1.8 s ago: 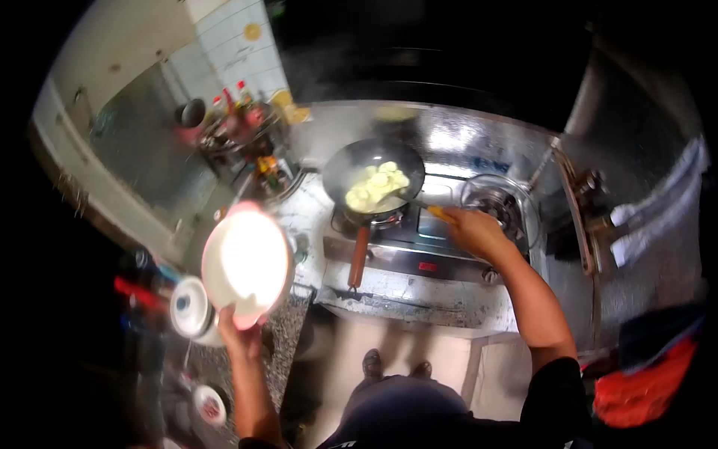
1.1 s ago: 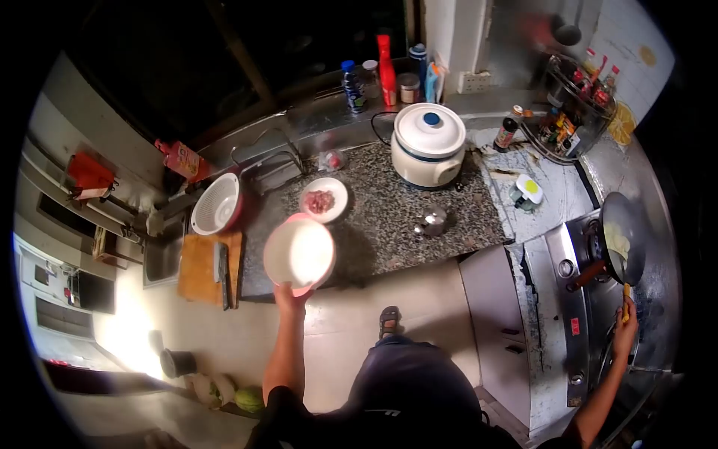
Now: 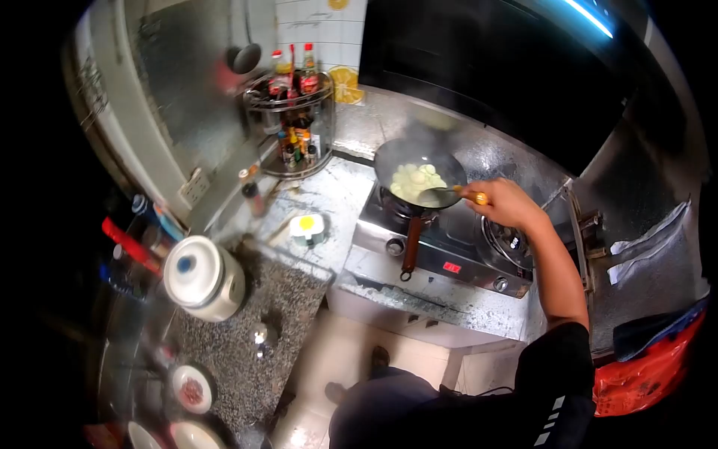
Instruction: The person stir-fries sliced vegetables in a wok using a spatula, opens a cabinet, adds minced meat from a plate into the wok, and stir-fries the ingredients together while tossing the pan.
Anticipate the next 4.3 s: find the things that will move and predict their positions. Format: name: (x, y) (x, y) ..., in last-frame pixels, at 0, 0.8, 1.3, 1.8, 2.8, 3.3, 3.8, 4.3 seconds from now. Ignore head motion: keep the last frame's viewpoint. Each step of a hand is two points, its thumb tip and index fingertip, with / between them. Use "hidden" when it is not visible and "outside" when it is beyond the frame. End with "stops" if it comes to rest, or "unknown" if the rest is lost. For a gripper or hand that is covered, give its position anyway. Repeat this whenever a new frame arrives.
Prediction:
metal spatula with yellow handle: (458, 193) (456, 158) (451, 166) (452, 166) (457, 168) (477, 164) (453, 140) (458, 191)
pale green vegetable slices: (417, 183) (409, 170) (415, 171) (408, 169) (415, 176) (414, 177) (413, 168) (418, 182)
left hand: (224, 440)/(214, 441) (427, 258)/(421, 256) (428, 261)/(423, 260) (428, 259)/(424, 261) (428, 257)/(425, 257) (428, 259)/(424, 259) (429, 258)/(425, 256) (436, 249)/(431, 249)
right hand: (469, 204)/(465, 194) (463, 159)/(462, 163) (480, 154)/(471, 159) (454, 167)/(453, 171) (466, 157)/(462, 161) (485, 137)/(486, 147) (477, 122)/(471, 129) (482, 184)/(475, 189)

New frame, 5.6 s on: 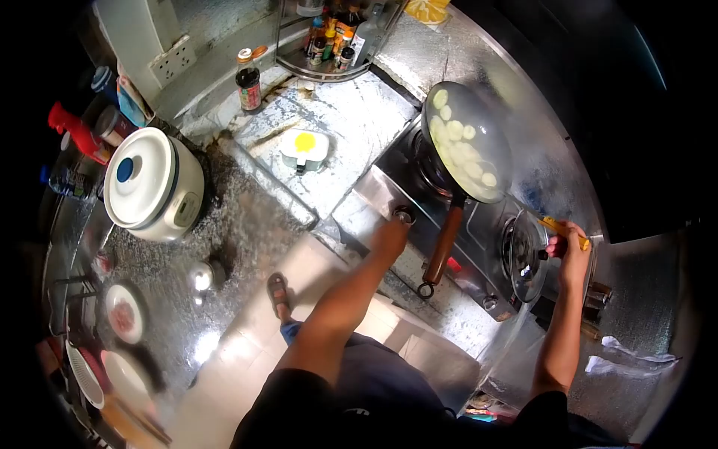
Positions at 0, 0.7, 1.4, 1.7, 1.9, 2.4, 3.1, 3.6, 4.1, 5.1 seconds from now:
metal spatula with yellow handle: (536, 217) (518, 176) (534, 203) (519, 178) (528, 219) (560, 216) (582, 197) (563, 191) (546, 180) (545, 171)
black wok with wooden handle: (467, 143) (467, 143) (480, 140) (483, 144) (486, 145) stops
pale green vegetable slices: (460, 146) (460, 146) (484, 151) (477, 152) (492, 156) (509, 170) (512, 158) (504, 158) (498, 142) (494, 134)
left hand: (408, 224)/(397, 226) (406, 227)/(395, 223) (458, 260)/(450, 264) (441, 266)/(434, 266) (445, 266)/(437, 266) (443, 266)/(434, 265) (445, 267)/(435, 266) (444, 265)/(433, 266) (446, 264)/(437, 263) (452, 264)/(442, 261)
right hand: (572, 224)/(561, 221) (551, 178)/(540, 176) (579, 204)/(565, 205) (557, 196)/(546, 192) (557, 232)/(546, 228) (579, 215)/(566, 215) (604, 175)/(598, 188) (572, 201)/(569, 197) (584, 180)/(570, 181) (571, 172)/(561, 172)

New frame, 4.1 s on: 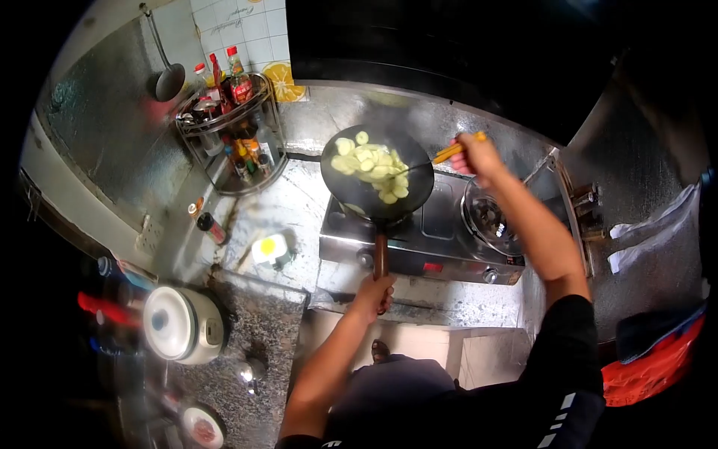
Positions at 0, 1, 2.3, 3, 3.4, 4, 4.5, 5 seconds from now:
metal spatula with yellow handle: (430, 162) (425, 155) (411, 211) (446, 215) (443, 220) (410, 220) (530, 241) (579, 259)
black wok with wooden handle: (377, 173) (376, 172) (377, 171) (382, 170) (380, 168) (372, 170) (384, 174) (391, 178)
pale green vegetable slices: (372, 166) (368, 161) (376, 184) (379, 182) (378, 179) (371, 181) (380, 191) (387, 185)
left hand: (394, 277)/(389, 280) (398, 275)/(391, 276) (396, 275)/(391, 278) (398, 270)/(391, 276) (397, 258)/(397, 262) (393, 261)/(387, 267) (381, 267)/(373, 281) (389, 263)/(380, 273)
right hand: (461, 134)/(452, 144) (447, 137)/(440, 144) (439, 254)/(432, 245) (475, 250)/(460, 230) (476, 257)/(464, 236) (437, 259)/(433, 235) (532, 299)/(537, 277) (569, 323)/(577, 301)

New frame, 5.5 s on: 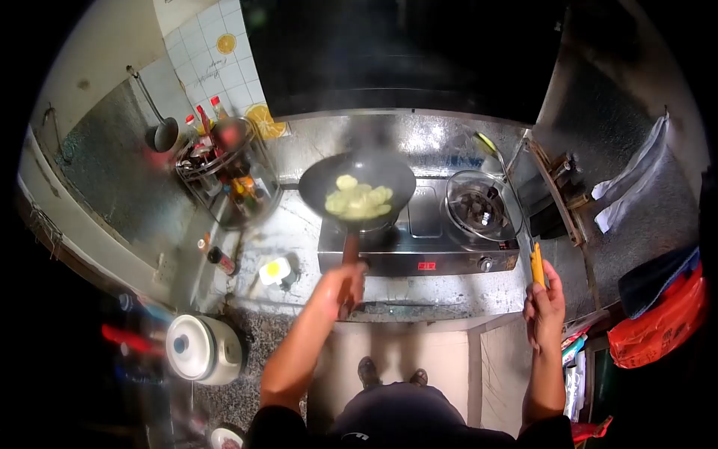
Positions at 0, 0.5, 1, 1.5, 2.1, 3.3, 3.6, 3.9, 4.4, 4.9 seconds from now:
metal spatula with yellow handle: (525, 218) (467, 207) (420, 174) (403, 212) (398, 231) hidden hidden hidden hidden hidden
left hand: (358, 267)/(353, 276) (361, 282)/(354, 284) (363, 263)/(359, 267) (351, 256)/(362, 264) (341, 398)/(341, 401) outside outside outside unknown
right hand: (536, 282)/(542, 261) (485, 268)/(489, 248) (434, 234)/(426, 234) (420, 247)/(428, 250) (433, 249)/(435, 240) outside outside unknown

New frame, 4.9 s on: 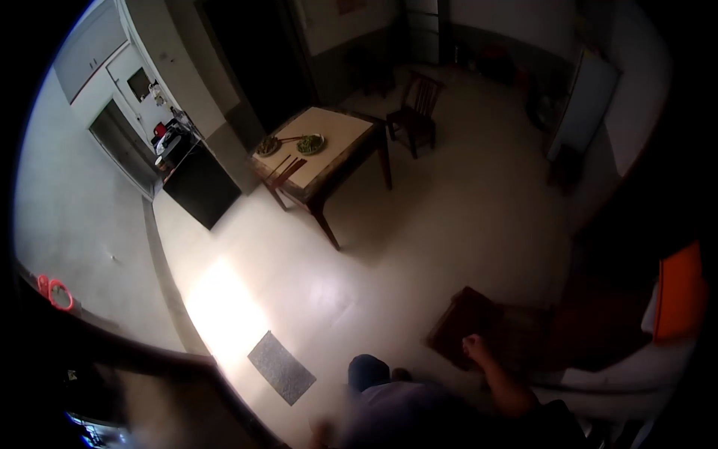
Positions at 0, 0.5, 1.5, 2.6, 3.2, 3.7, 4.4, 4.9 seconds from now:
upper glass door of dish cabinet: hidden hidden (572, 60) (573, 55) (573, 60) (560, 53) stops
left hand: (335, 412)/(337, 415) (351, 216)/(348, 221) (454, 121)/(453, 123) (490, 80)/(490, 80) (495, 72)/(494, 73) (517, 63)/(517, 64) (541, 53)/(542, 49) (541, 58)/(545, 52)
right hand: (463, 339)/(464, 341) (479, 285)/(478, 290) (532, 164)/(533, 166) (581, 74)/(586, 78) (579, 73)/(584, 77) (544, 58)/(547, 61) (490, 89)/(487, 88) (497, 85)/(495, 85)

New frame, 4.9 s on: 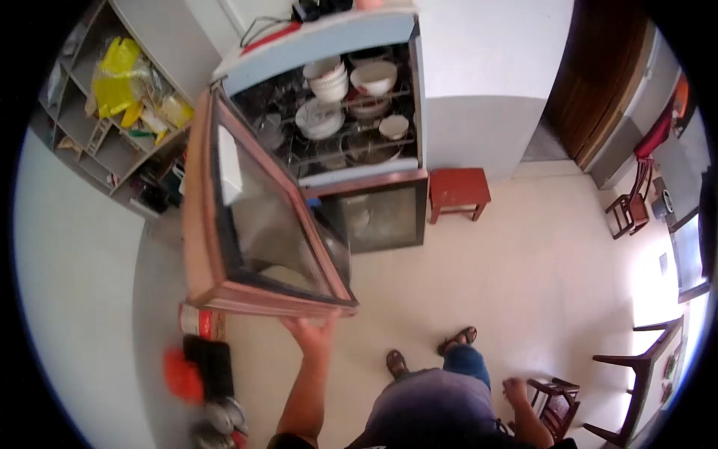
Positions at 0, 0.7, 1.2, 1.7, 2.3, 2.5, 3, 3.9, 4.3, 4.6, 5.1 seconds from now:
upper glass door of dish cabinet: (267, 213) (389, 91) hidden hidden hidden hidden hidden hidden hidden hidden hidden
left hand: (335, 311)/(294, 295) (447, 144)/(419, 116) (493, 194)/(485, 188) (651, 228)/(649, 225) (643, 238)/(640, 236) (664, 235)/(660, 234) (668, 219)/(666, 219) (669, 153)/(665, 153) (655, 141)/(652, 143) (641, 123)/(638, 124) (620, 81)/(617, 82)
right hand: (504, 383)/(505, 387) (564, 349)/(560, 353) (592, 346)/(588, 351) (585, 336)/(580, 339) (676, 323)/(674, 324) (662, 313)/(660, 317) (684, 280)/(683, 282) (683, 189)/(683, 189) (672, 156)/(673, 158) (659, 130)/(660, 131) (640, 98)/(639, 100)

